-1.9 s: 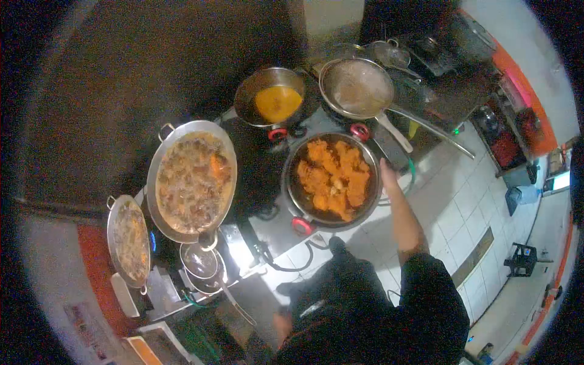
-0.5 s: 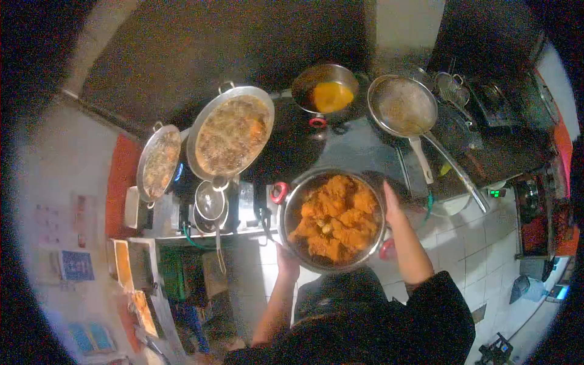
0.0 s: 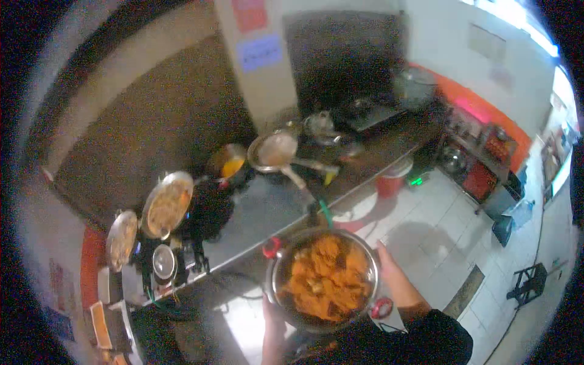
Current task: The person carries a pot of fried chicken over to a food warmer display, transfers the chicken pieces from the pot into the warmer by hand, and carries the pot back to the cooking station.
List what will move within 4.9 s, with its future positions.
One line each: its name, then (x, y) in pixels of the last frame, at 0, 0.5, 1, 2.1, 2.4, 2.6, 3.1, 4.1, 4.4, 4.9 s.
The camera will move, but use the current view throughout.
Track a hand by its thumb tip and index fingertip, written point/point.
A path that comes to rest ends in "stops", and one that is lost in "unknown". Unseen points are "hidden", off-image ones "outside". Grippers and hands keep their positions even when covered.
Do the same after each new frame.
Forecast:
steel pot with red handles: (324, 278) (470, 278) (539, 249) (570, 207) (570, 194) (569, 187) (562, 158) (539, 119) (532, 109) (522, 96)
left hand: (264, 293)/(276, 288) (431, 270)/(436, 271) (530, 228)/(531, 232) (569, 189)/(569, 191) (567, 180)/(567, 184) (564, 175)/(565, 177) (559, 148)/(559, 149) (536, 113)/(537, 115) (527, 104)/(528, 105) (518, 93)/(519, 94)
right hand: (378, 240)/(365, 250) (510, 268)/(495, 275) (552, 258)/(545, 256) unknown

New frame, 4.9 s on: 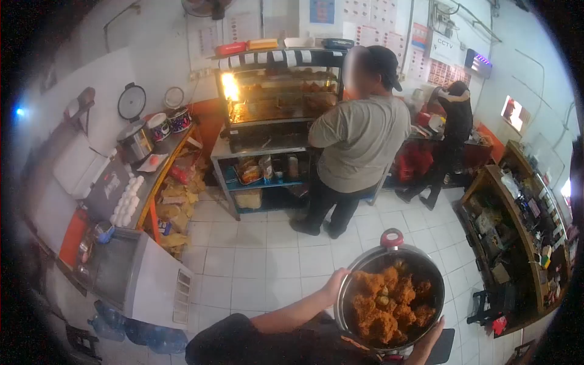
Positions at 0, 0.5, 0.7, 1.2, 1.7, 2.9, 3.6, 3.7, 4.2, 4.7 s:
steel pot with red handles: (391, 298) (427, 218) (432, 202) (423, 158) (390, 132) (381, 125) stops
left hand: (346, 271)/(355, 278) (396, 199)/(401, 205) (404, 188)/(410, 193) (398, 154)/(403, 155) (376, 139)/(377, 140) (336, 103)/(330, 106) (333, 94)/(324, 98) (331, 94)/(322, 99) (325, 95)/(321, 95) (362, 111)/(361, 110)
right hand: (445, 316)/(429, 308) (465, 237)/(453, 233) (468, 221)/(457, 220) (448, 159)/(439, 161) (406, 117)/(400, 121) (405, 128)/(401, 134) (403, 121)/(399, 127) (403, 121)/(399, 127) (406, 125)/(402, 132) (406, 125)/(401, 130)

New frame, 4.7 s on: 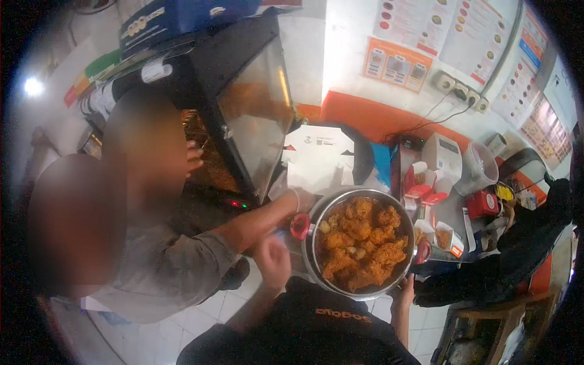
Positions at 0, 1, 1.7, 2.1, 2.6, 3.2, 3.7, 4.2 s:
left hand: (280, 244)/(277, 241) (320, 291)/(320, 287) (301, 289)/(300, 285) (314, 288)/(316, 273) (329, 268)/(329, 258) (346, 263)/(345, 254) (352, 259)/(350, 257) (363, 274)/(361, 271)
right hand: (413, 275)/(398, 273) (409, 274)/(396, 271) (413, 275)/(401, 273) (417, 274)/(418, 268) (374, 255)/(372, 249) (362, 261)/(370, 259) (384, 265)/(383, 263) (379, 247)/(374, 234)

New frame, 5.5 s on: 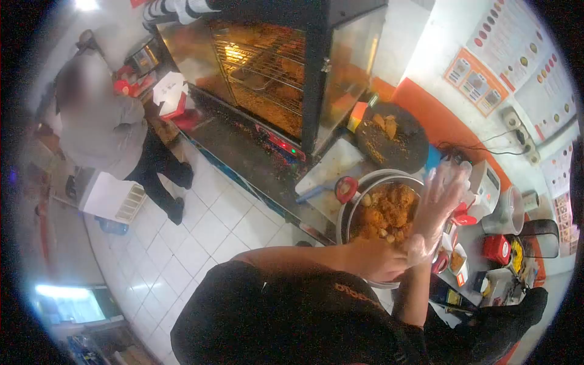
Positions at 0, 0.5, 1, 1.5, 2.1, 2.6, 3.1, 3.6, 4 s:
steel pot with red handles: (391, 226) (391, 226) (392, 228) (388, 234) (313, 215) (227, 183) (232, 170) (227, 164) (227, 166)
left hand: (398, 273)/(415, 262) (344, 222)/(342, 217) (341, 237)/(347, 222) (337, 249)/(338, 232) (250, 237)/(255, 216) (188, 199)/(195, 183) (185, 177)/(189, 178) (183, 172)/(186, 177) (184, 171)/(187, 173)
right hand: (429, 231)/(464, 174) (463, 262)/(467, 257) (430, 254)/(424, 248) (426, 257)/(419, 250) (374, 239)/(366, 232) (271, 195)/(272, 191) (282, 192)/(282, 189) (287, 184)/(300, 183) (234, 152)/(251, 140)

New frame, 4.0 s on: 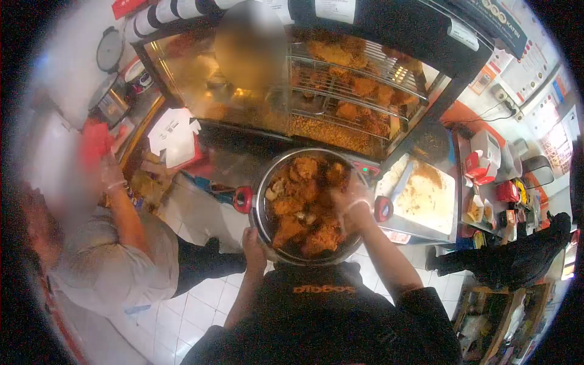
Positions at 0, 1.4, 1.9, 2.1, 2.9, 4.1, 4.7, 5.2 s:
fried chicken piece: (339, 196) (327, 85) (332, 79) stops
fried chicken piece: hidden (344, 216) (344, 216) (344, 216) (343, 189) (402, 103) stops
right hand: (337, 190)/(351, 173) (330, 87)/(335, 74) (383, 109)/(389, 109) (376, 105)/(381, 104) (355, 192)/(359, 180) (309, 212)/(311, 204) (335, 207)/(334, 196) (336, 196)/(328, 183)

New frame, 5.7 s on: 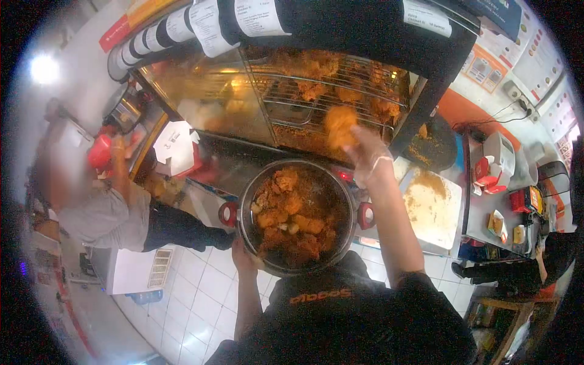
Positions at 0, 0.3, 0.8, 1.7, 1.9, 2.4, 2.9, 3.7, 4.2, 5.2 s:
fried chicken piece: (340, 126) (367, 118) (345, 95) (345, 95) (345, 95) (345, 95) (345, 95) (345, 95) hidden hidden
fried chicken piece: (286, 180) (286, 180) (286, 180) (284, 178) (303, 136) (338, 98) (321, 94) stops
fried chicken piece: (293, 204) (293, 204) (293, 204) (293, 204) (293, 204) (293, 204) (293, 204) (292, 197) (351, 102) (361, 100)
right hand: (354, 134)/(350, 128) (370, 108)/(373, 100) (304, 188)/(310, 164) (293, 185)/(288, 173) (311, 134)/(303, 129) (347, 93)/(349, 87) (297, 159)/(299, 150) (294, 186)/(302, 179) (366, 109)/(378, 103) (295, 222)/(295, 210)

